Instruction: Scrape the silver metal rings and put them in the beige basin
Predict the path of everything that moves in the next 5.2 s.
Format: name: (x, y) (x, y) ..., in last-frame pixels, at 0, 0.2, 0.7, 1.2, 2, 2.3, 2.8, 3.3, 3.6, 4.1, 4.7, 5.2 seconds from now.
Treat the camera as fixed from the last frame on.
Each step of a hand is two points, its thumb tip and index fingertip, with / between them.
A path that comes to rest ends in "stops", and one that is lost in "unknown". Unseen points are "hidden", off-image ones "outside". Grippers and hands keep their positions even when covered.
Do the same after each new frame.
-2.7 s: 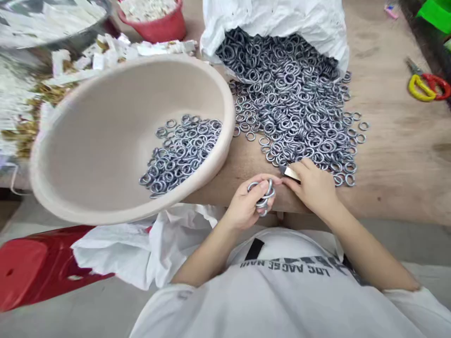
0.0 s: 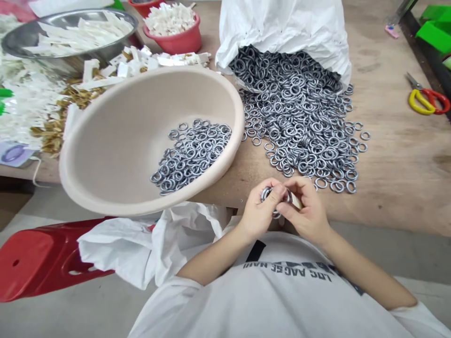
small scraper blade with pale handle: (295, 200) (272, 169) (216, 154) (285, 162) (315, 166) (306, 167) (307, 173) (309, 181) (313, 182) (309, 181) (308, 188) (300, 192)
bunch of silver metal rings: (270, 200) (237, 194) hidden hidden hidden hidden hidden hidden hidden hidden hidden hidden
silver metal ring: (288, 195) (256, 168) hidden hidden hidden hidden hidden hidden hidden hidden hidden hidden
silver metal ring: hidden hidden hidden hidden hidden (289, 171) (289, 175) (288, 182) (293, 187) stops
left hand: (283, 186)/(282, 197) (257, 180)/(254, 175) (163, 144)/(175, 146) (232, 162)/(230, 149) (276, 163)/(282, 157) (290, 180)/(291, 175) (294, 183)/(288, 178) (297, 195)/(294, 191) (299, 198)/(297, 197) (302, 204)/(300, 196) (300, 197)/(298, 195) (298, 196)/(296, 198)
right hand: (281, 203)/(285, 186) (255, 171)/(249, 167) (205, 163)/(210, 165) (272, 166)/(275, 164) (303, 166)/(302, 165) (293, 169)/(291, 168) (297, 172)/(290, 170) (301, 188)/(298, 176) (298, 183)/(295, 181) (297, 184)/(300, 186) (306, 192)/(301, 190) (299, 198)/(303, 201)

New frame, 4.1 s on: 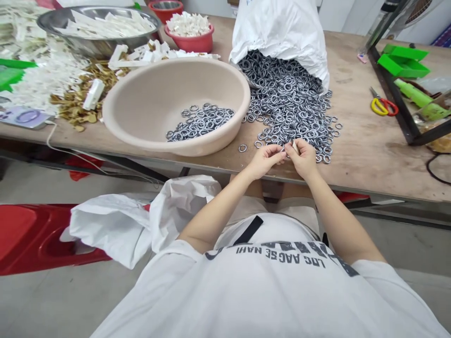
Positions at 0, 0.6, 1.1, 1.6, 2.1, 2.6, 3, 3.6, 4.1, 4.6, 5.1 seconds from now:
small scraper blade with pale handle: (294, 146) (293, 151) (288, 154) (294, 147) (289, 143) (293, 140) (286, 154) (285, 155) (293, 145) (282, 151) (280, 148)
silver metal ring: (283, 148) (284, 148) (283, 148) (284, 149) (284, 152) (283, 149) (282, 148) (283, 148) (283, 150) (276, 143) (272, 144)
left hand: (288, 154)/(287, 156) (287, 152)/(285, 155) (285, 151)/(284, 156) (285, 154)/(285, 158) (289, 159)/(289, 159) (287, 155)/(287, 156) (286, 153)/(286, 156) (285, 154)/(286, 158) (285, 155)/(284, 160) (277, 145)/(275, 157) (275, 141)/(270, 144)
right hand: (285, 146)/(288, 151) (291, 152)/(288, 154) (286, 157)/(290, 163) (290, 150)/(289, 147) (283, 145)/(283, 152) (285, 138)/(286, 143) (284, 156)/(291, 161) (282, 157)/(293, 162) (287, 146)/(289, 150) (277, 153)/(275, 140) (272, 151)/(270, 146)

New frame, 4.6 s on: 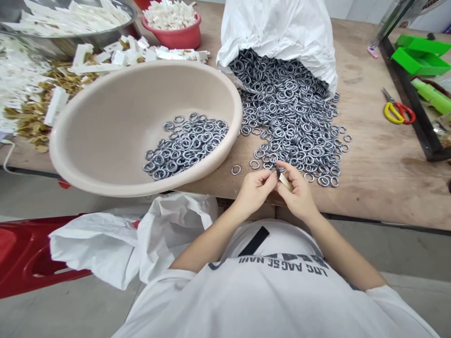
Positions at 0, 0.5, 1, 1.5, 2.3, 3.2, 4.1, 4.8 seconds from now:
small scraper blade with pale handle: (283, 179) (282, 177) (260, 162) (280, 177) (286, 188) (272, 182) (286, 188) (283, 167)
silver metal ring: (236, 169) (236, 169) (235, 171) (266, 175) (272, 186) (248, 178) (269, 193) (260, 193)
left hand: (278, 175)/(275, 188) (275, 170)/(269, 170) (239, 176)/(237, 173) (269, 186)/(264, 187) (273, 179)/(272, 195) (251, 174)/(256, 173) (270, 182)/(268, 200) (259, 181)/(258, 201)
right hand: (277, 183)/(275, 166) (272, 181)/(269, 173) (255, 167)/(255, 165) (268, 178)/(260, 176) (282, 192)/(285, 196) (267, 188)/(270, 181) (277, 194)/(278, 193) (277, 172)/(281, 179)

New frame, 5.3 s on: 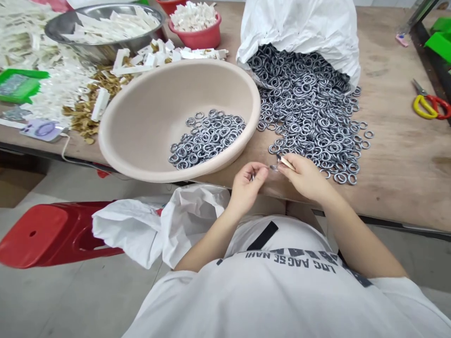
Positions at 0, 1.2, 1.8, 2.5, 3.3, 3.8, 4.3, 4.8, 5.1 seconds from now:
small scraper blade with pale handle: (285, 161) (300, 180) (289, 188) (289, 188) (295, 156) (302, 175) (293, 187) (305, 164) (280, 163)
silver metal ring: (273, 167) (291, 183) (287, 178) (287, 179) hidden hidden hidden hidden hidden
bunch of silver metal rings: (252, 177) (286, 202) (280, 195) (280, 198) (260, 183) (280, 192) (281, 193) (278, 196) (256, 185)
silver metal ring: hidden hidden hidden (282, 162) (282, 162) (290, 178) (290, 178) (284, 189) hidden
left hand: (266, 169)/(265, 173) (296, 179)/(292, 192) (289, 170)/(284, 187) (289, 171)/(284, 189) (269, 167)/(268, 171) (288, 172)/(286, 185) (287, 171)/(285, 186) (282, 180)/(280, 196) (261, 170)/(267, 168)
right hand: (278, 167)/(280, 171) (288, 186)/(291, 181) (287, 192)/(295, 195) (286, 193)/(294, 199) (288, 159)/(287, 160) (289, 179)/(291, 175) (291, 192)/(297, 199) (300, 167)/(301, 178) (282, 165)/(284, 164)

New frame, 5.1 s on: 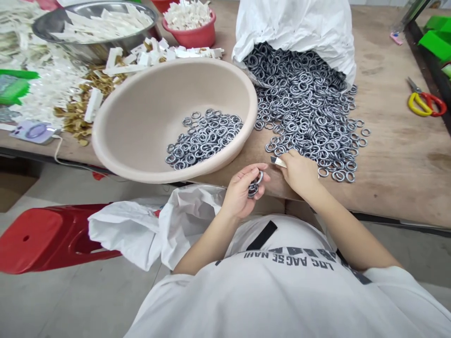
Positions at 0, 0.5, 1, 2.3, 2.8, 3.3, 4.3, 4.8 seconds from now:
small scraper blade with pale handle: (278, 161) (307, 176) (305, 179) (298, 174) (310, 169) (310, 183) (303, 185) (302, 189)
bunch of silver metal rings: (254, 184) (279, 195) (281, 193) (280, 197) (272, 187) (280, 188) (283, 199) (283, 194)
silver metal ring: hidden (288, 175) (286, 182) (285, 192) hidden hidden hidden hidden
silver metal ring: hidden hidden hidden hidden hidden (296, 177) (294, 185) (287, 187)
left hand: (259, 169)/(265, 167) (284, 169)/(287, 176) (286, 169)/(285, 187) (286, 178)/(284, 195) (278, 169)/(282, 175) (294, 173)/(297, 176) (294, 176)/(290, 191) (287, 173)/(286, 195)
right hand: (280, 164)/(282, 163) (292, 177)/(292, 180) (294, 183)/(296, 183) (297, 178)/(303, 188) (304, 171)/(307, 171) (298, 183)/(298, 180) (288, 194)/(293, 179) (298, 192)/(297, 192)

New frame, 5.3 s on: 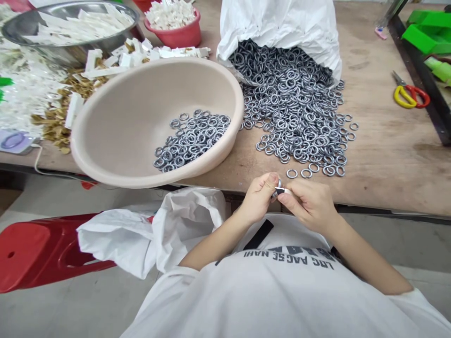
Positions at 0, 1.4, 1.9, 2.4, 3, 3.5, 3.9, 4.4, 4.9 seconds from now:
small scraper blade with pale handle: (283, 191) (295, 176) (291, 182) (289, 190) (305, 164) (308, 168) (311, 179) (304, 180) (295, 183)
silver metal ring: (292, 174) (279, 180) (279, 182) (277, 184) hidden hidden hidden hidden hidden
silver metal ring: hidden hidden hidden hidden hidden hidden (290, 176) (289, 175) (281, 184)
left hand: (277, 174)/(276, 192) (276, 171)/(278, 185) (277, 170)/(281, 184) (278, 170)/(277, 187) (277, 173)/(274, 192) (273, 173)/(273, 175) (289, 175)/(287, 180) (282, 173)/(282, 179) (276, 177)/(282, 188)
right hand: (280, 196)/(289, 203) (280, 183)/(283, 178) (277, 189)/(282, 179) (283, 196)/(291, 197) (301, 168)/(302, 176) (305, 170)/(302, 164) (293, 179)/(292, 169) (289, 178)/(288, 176) (279, 194)/(284, 180)

